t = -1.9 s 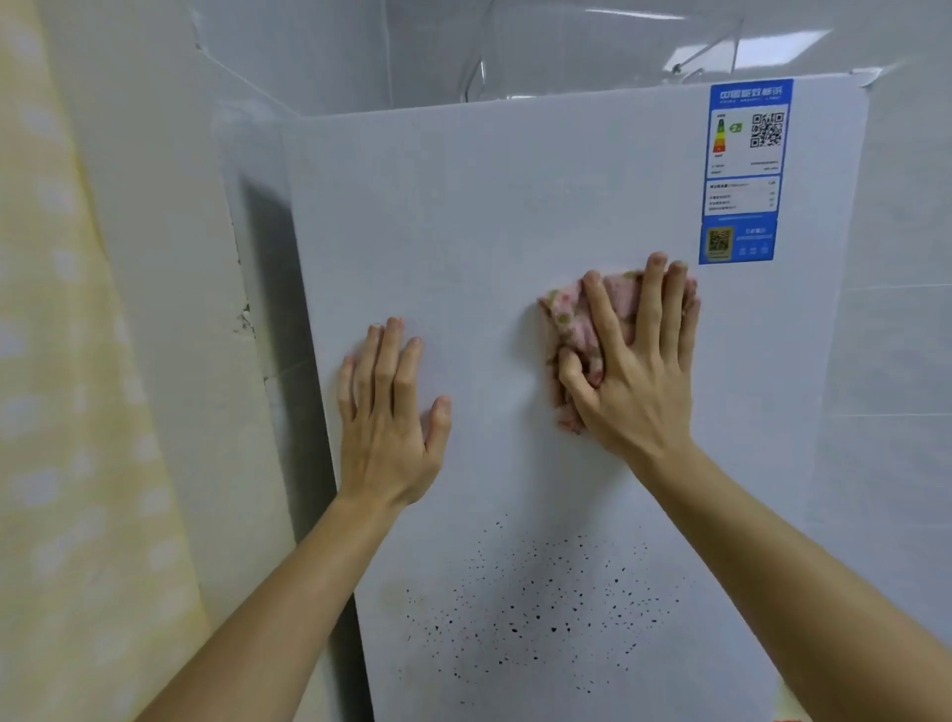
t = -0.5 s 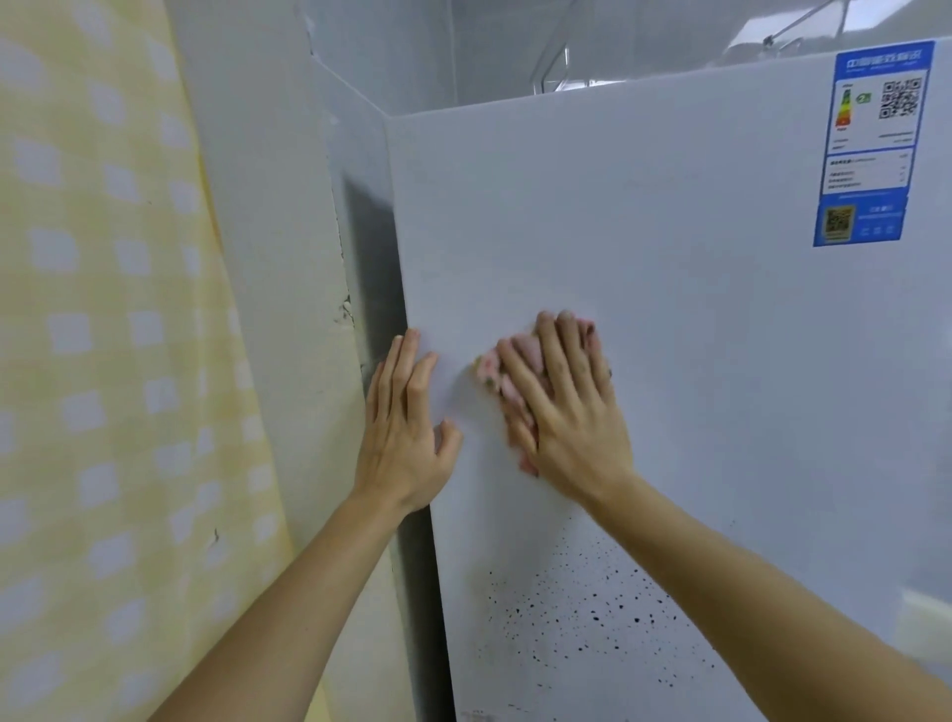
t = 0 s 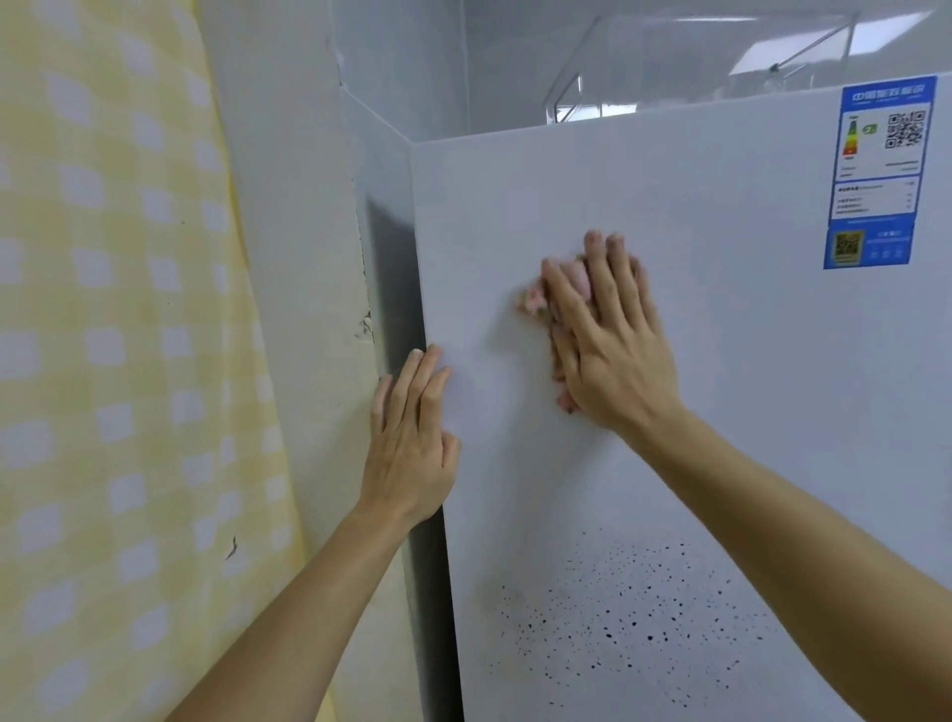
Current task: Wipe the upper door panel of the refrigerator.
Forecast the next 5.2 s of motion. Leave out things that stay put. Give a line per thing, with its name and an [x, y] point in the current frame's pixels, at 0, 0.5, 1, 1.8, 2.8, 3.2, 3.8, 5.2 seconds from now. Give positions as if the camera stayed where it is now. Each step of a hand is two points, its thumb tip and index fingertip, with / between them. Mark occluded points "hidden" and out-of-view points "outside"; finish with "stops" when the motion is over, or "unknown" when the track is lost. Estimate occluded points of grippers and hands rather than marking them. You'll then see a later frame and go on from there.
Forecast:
pink floral cleaning cloth: [570, 301] [491, 491] [489, 270] [480, 414] [595, 307] [566, 557] [623, 344] [739, 489]
left hand: [435, 429]/[441, 366] [427, 427]/[429, 365] [384, 414]/[362, 356] [381, 411]/[358, 356] [446, 404]/[427, 349] [481, 422]/[465, 367] [517, 424]/[499, 367] [573, 430]/[550, 366]
right hand: [563, 323]/[563, 263] [527, 515]/[474, 467] [515, 283]/[497, 236] [510, 433]/[474, 409] [626, 322]/[599, 293] [596, 552]/[556, 544] [646, 366]/[629, 340] [760, 496]/[732, 469]

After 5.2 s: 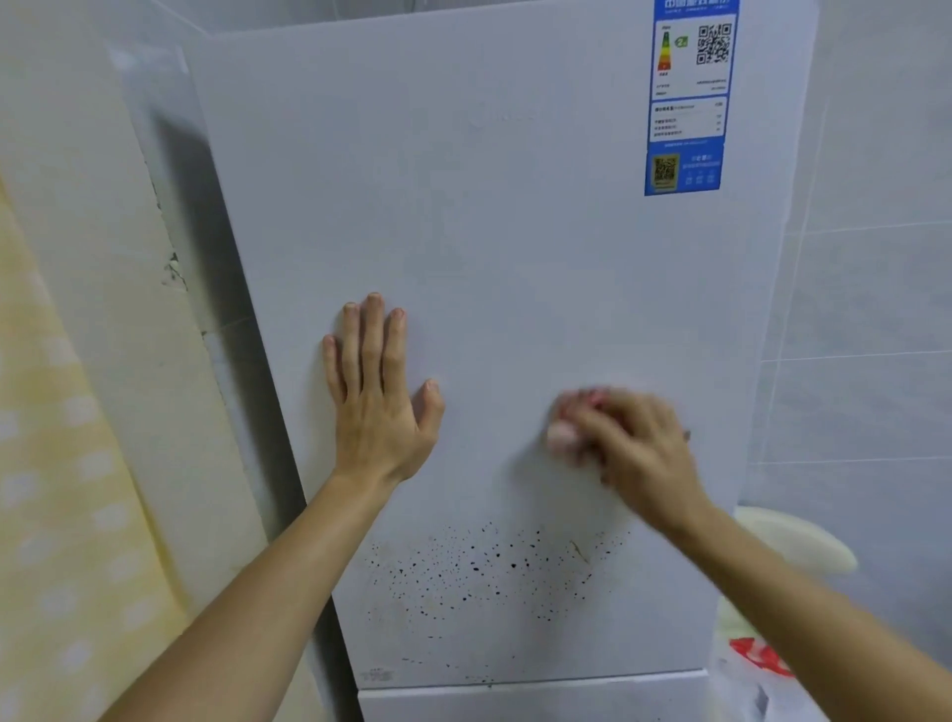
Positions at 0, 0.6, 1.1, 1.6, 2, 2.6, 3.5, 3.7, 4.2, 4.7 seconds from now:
pink floral cleaning cloth: [580, 420] [602, 483] [713, 290] [650, 513] [736, 293] [660, 528] [573, 514] [514, 499] [408, 571] [435, 569]
left hand: [421, 374]/[389, 307] [473, 374]/[471, 314] [511, 370]/[510, 306] [526, 368]/[519, 303] [532, 379]/[520, 312] [528, 383]/[517, 315] [448, 431]/[454, 377] [474, 475]/[477, 468] [408, 513]/[411, 537] [390, 502]/[367, 546]
right hand: [599, 424]/[573, 401] [618, 486]/[595, 461] [744, 303]/[733, 270] [692, 538]/[665, 492] [764, 303]/[752, 279] [698, 576]/[674, 516] [578, 516]/[581, 490] [515, 496]/[524, 474] [432, 524]/[446, 485] [459, 506]/[459, 521]

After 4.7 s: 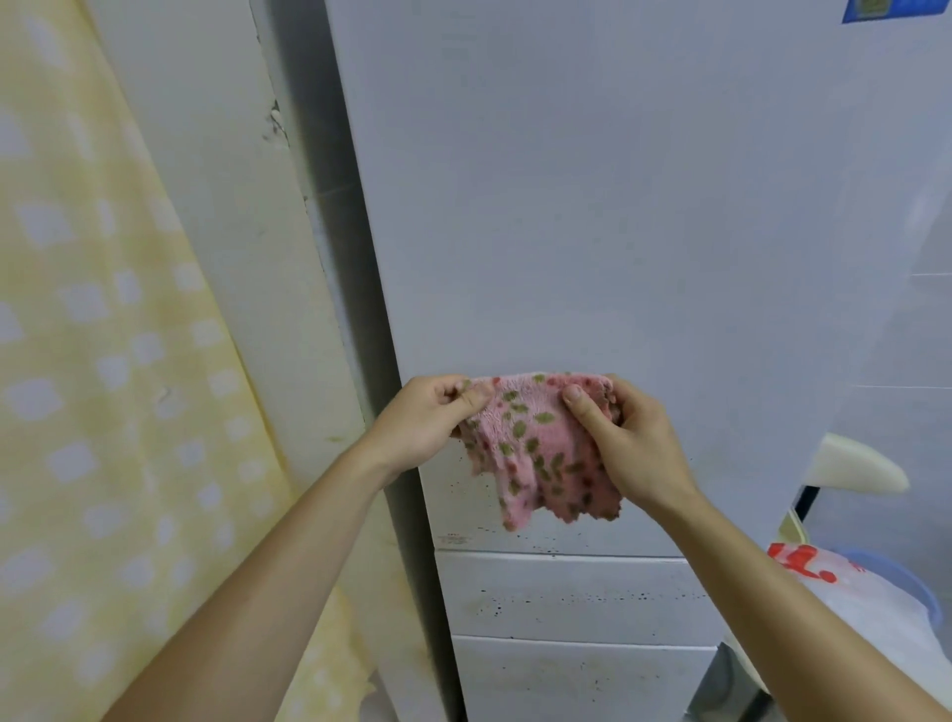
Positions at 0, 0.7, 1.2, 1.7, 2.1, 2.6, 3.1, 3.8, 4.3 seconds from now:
pink floral cleaning cloth: [541, 444] [565, 460] [532, 468] [525, 506] [504, 546] [522, 488] [516, 503] [563, 483] [523, 452]
left hand: [500, 378]/[468, 421] [503, 417]/[509, 419] [497, 410]/[500, 431] [522, 444]/[549, 438] [522, 509]/[531, 474] [489, 449]/[514, 469] [487, 436]/[541, 419] [514, 428]/[522, 419] [515, 390]/[541, 419]
right hand: [569, 386]/[566, 401] [582, 403]/[573, 414] [582, 445]/[591, 479] [553, 463]/[543, 458] [543, 492]/[557, 494] [544, 477]/[555, 508] [544, 470]/[549, 454] [553, 416]/[561, 443] [562, 404]/[521, 415]

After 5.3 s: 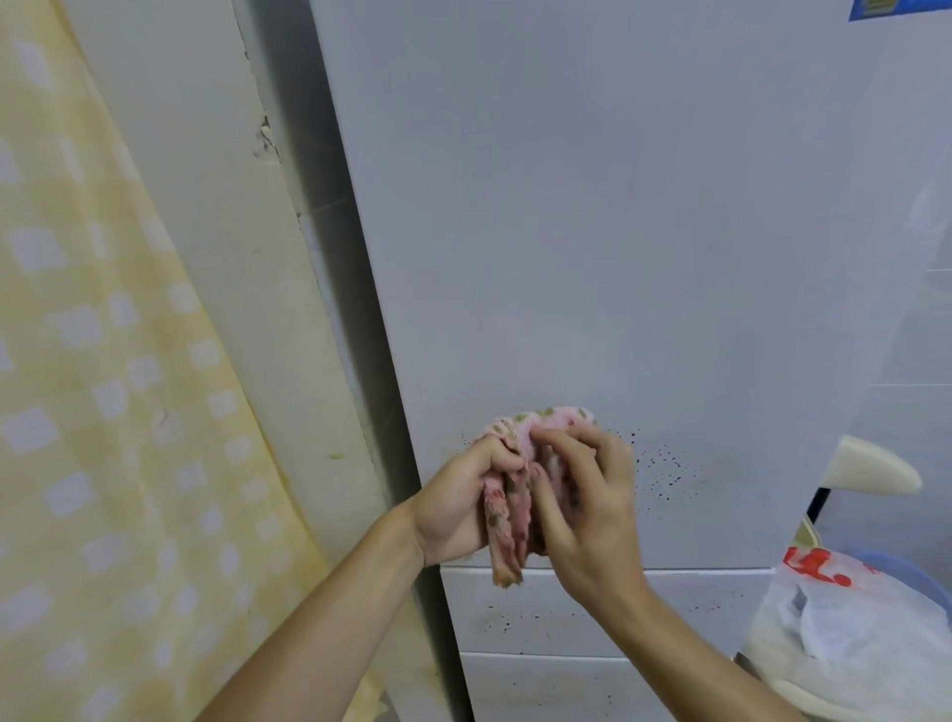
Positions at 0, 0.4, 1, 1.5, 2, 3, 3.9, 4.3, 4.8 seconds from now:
pink floral cleaning cloth: [525, 473] [495, 396] [443, 345] [449, 430] [456, 449] [561, 333] [539, 368] [592, 476] [641, 385]
left hand: [530, 464]/[583, 459] [506, 411]/[533, 409] [337, 327]/[296, 283] [332, 328]/[296, 282] [350, 346]/[314, 304] [448, 383]/[419, 333] [471, 391]/[435, 335] [480, 394]/[454, 339] [515, 397]/[481, 333]
right hand: [537, 464]/[538, 427] [508, 396]/[514, 374] [407, 367]/[423, 316] [449, 444]/[441, 399] [457, 464]/[453, 421] [553, 349]/[579, 304] [523, 373]/[524, 334] [616, 482]/[576, 452] [628, 398]/[637, 353]

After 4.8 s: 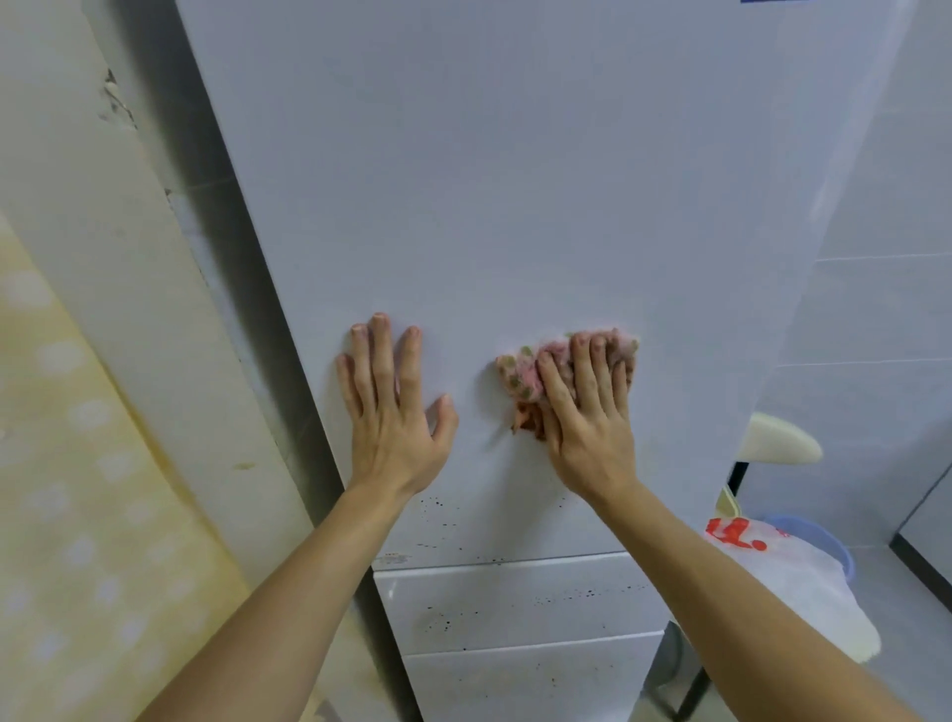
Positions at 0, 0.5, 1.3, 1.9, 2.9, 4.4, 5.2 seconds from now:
pink floral cleaning cloth: [562, 375] [588, 369] [667, 348] [707, 378] [634, 455] [552, 391] [463, 286]
left hand: [437, 392]/[396, 325] [443, 393]/[405, 322] [485, 391]/[488, 311] [496, 393]/[505, 313] [604, 408]/[624, 424] [420, 323]/[430, 301] [240, 287]/[182, 229]
right hand: [551, 388]/[557, 343] [583, 381]/[591, 332] [668, 355]/[692, 304] [707, 382]/[739, 332] [631, 462]/[645, 393] [564, 332]/[559, 342] [391, 305]/[420, 232]

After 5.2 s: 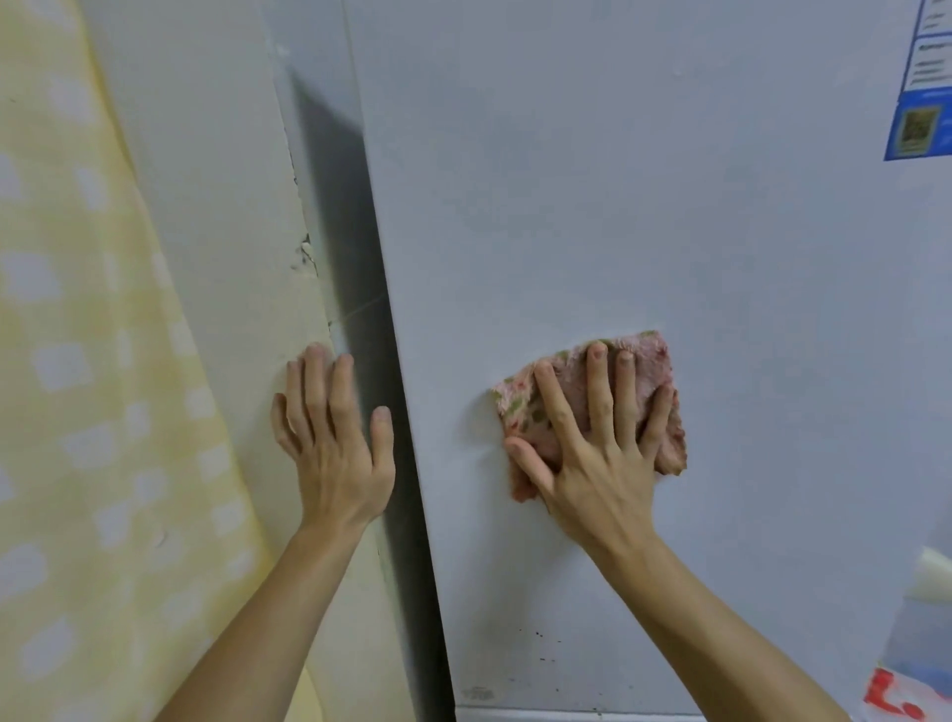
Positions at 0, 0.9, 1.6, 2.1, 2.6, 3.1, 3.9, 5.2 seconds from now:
pink floral cleaning cloth: [589, 409] [528, 409] [479, 415] [704, 135] [683, 436] [796, 288] [913, 302] [593, 226]
left hand: [373, 402]/[333, 352] [326, 314]/[290, 253] [347, 322]/[314, 261] [457, 338]/[442, 265] [554, 373]/[522, 305] [556, 376]/[527, 303] [589, 382]/[573, 313] [464, 411]/[465, 348]
right hand: [513, 424]/[547, 357] [477, 430]/[488, 366] [434, 426]/[448, 357] [672, 116]/[745, 37] [644, 444]/[638, 387] [760, 274]/[807, 198] [916, 289]/outside [562, 214]/[583, 142]

